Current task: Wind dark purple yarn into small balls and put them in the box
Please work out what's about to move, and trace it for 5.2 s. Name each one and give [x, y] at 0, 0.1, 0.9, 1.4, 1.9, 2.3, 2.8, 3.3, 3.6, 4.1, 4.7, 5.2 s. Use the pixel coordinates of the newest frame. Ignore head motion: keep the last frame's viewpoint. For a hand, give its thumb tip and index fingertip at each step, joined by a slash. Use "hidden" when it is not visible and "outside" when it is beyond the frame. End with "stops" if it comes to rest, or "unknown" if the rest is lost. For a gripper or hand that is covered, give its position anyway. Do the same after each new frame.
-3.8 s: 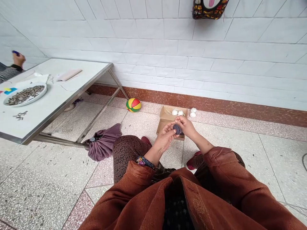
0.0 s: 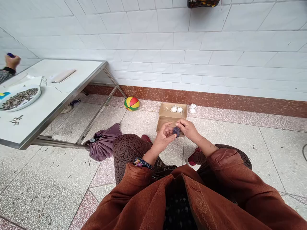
dark purple yarn ball: [176, 132] [174, 129] [174, 132] [170, 129] [164, 128] [176, 138] [169, 131] [171, 139] [173, 136] [174, 135] [172, 134] [165, 131]
left hand: [178, 135]/[173, 123] [175, 132]/[170, 121] [176, 136]/[171, 124] [171, 131]/[168, 123] [165, 130]/[163, 124] [177, 142]/[175, 127] [171, 135]/[165, 123] [171, 142]/[168, 126] [175, 140]/[169, 127] [173, 139]/[167, 126] [172, 138]/[166, 124] [167, 134]/[161, 123]
right hand: [176, 123]/[176, 127] [175, 126]/[174, 129] [174, 125]/[175, 128] [169, 134]/[169, 135] [175, 137]/[175, 139] [175, 127]/[174, 130] [172, 132]/[172, 135] [172, 138]/[170, 140] [173, 133]/[172, 135] [170, 134]/[172, 137] [169, 128]/[170, 130] [169, 139]/[168, 142]

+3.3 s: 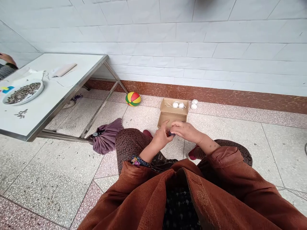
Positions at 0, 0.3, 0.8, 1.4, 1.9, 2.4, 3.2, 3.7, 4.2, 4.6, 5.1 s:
dark purple yarn ball: [172, 134] [174, 131] [175, 130] [173, 129] [166, 125] [172, 130] [174, 130] [172, 127] [171, 111] [174, 105] [178, 106]
left hand: [172, 137]/[169, 121] [176, 135]/[171, 122] [174, 133]/[168, 121] [173, 132]/[167, 119] [168, 128]/[162, 117] [172, 133]/[166, 118] [173, 132]/[167, 118] [172, 129]/[166, 116] [172, 113]/[168, 102] [174, 105]/[173, 97] [176, 107]/[177, 100]
right hand: [173, 132]/[171, 134] [174, 128]/[173, 129] [171, 129]/[173, 131] [170, 122]/[171, 124] [170, 133]/[169, 136] [170, 125]/[170, 128] [174, 121]/[174, 123] [174, 124]/[173, 126] [174, 116]/[174, 118] [177, 111]/[178, 115] [179, 110]/[179, 114]

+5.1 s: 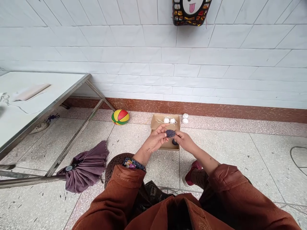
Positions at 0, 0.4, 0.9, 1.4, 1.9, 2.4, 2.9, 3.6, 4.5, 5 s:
dark purple yarn ball: [170, 133] [170, 135] [167, 132] [165, 136] [156, 127] [162, 134] [167, 133] [165, 136] [167, 138] [168, 139]
left hand: [168, 134]/[169, 125] [170, 136]/[169, 125] [165, 134]/[167, 123] [161, 137]/[168, 129] [155, 128]/[157, 122] [162, 136]/[165, 130] [166, 136]/[167, 128] [167, 138]/[168, 134] [169, 140]/[167, 134] [169, 141]/[167, 133]
right hand: [171, 136]/[172, 139] [174, 135]/[173, 137] [167, 143]/[167, 145] [174, 128]/[174, 135] [168, 157]/[170, 161] [178, 132]/[173, 136] [172, 131]/[171, 137] [168, 138]/[165, 142] [169, 139]/[169, 143] [171, 135]/[171, 138]

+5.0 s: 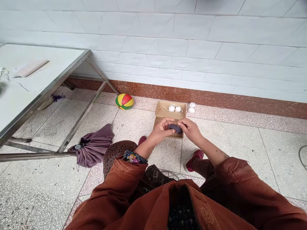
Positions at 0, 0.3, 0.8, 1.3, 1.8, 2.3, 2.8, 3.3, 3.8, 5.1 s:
dark purple yarn ball: [175, 128] [170, 124] [173, 126] [175, 130] [169, 124] [171, 123] [174, 129] [168, 123] [170, 124] [169, 128]
left hand: [176, 131]/[174, 122] [172, 127]/[170, 122] [173, 128]/[172, 123] [177, 133]/[175, 126] [172, 126]/[167, 121] [172, 125]/[168, 117] [176, 133]/[173, 121] [171, 126]/[165, 117] [172, 126]/[171, 123] [173, 131]/[171, 121]
right hand: [178, 124]/[177, 127] [173, 132]/[172, 135] [176, 129]/[173, 131] [179, 124]/[177, 126] [172, 134]/[171, 137] [173, 127]/[173, 129] [176, 123]/[174, 125] [170, 133]/[171, 136] [174, 126]/[173, 129] [172, 127]/[171, 129]

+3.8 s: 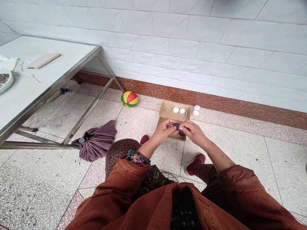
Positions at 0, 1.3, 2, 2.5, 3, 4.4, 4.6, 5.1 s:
dark purple yarn ball: [176, 126] [175, 130] [177, 128] [174, 127] [179, 133] [175, 127] stops
left hand: [179, 128]/[177, 125] [179, 133]/[177, 123] [179, 132]/[179, 123] [176, 131]/[175, 124] [179, 132]/[177, 129] [175, 128]/[172, 125] stops
right hand: [180, 128]/[179, 131] [179, 130]/[177, 131] [179, 127]/[177, 129] [176, 132]/[175, 134] [179, 128]/[177, 130] [178, 129]/[177, 131] [175, 135]/[174, 136] [175, 132]/[174, 135]

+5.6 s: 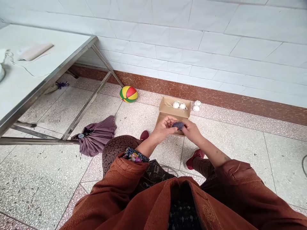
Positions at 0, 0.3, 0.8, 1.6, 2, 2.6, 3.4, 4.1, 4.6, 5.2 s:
dark purple yarn ball: [178, 126] [173, 123] [174, 124] [173, 123] [175, 121] [180, 129] [178, 128] [181, 134] [173, 133] [178, 168]
left hand: [179, 129]/[176, 122] [176, 127]/[172, 122] [176, 127]/[172, 121] [175, 126]/[170, 121] [174, 125]/[171, 120] [179, 132]/[176, 125] [178, 131]/[175, 119] [179, 137]/[181, 124] [172, 136]/[174, 130] [177, 175]/[180, 151]
right hand: [178, 125]/[177, 128] [175, 131]/[175, 134] [172, 136]/[173, 139] [174, 133]/[174, 135] [176, 127]/[175, 130] [180, 124]/[180, 128] [177, 129]/[175, 131] [179, 126]/[178, 128] [176, 142]/[173, 141] [179, 156]/[177, 156]

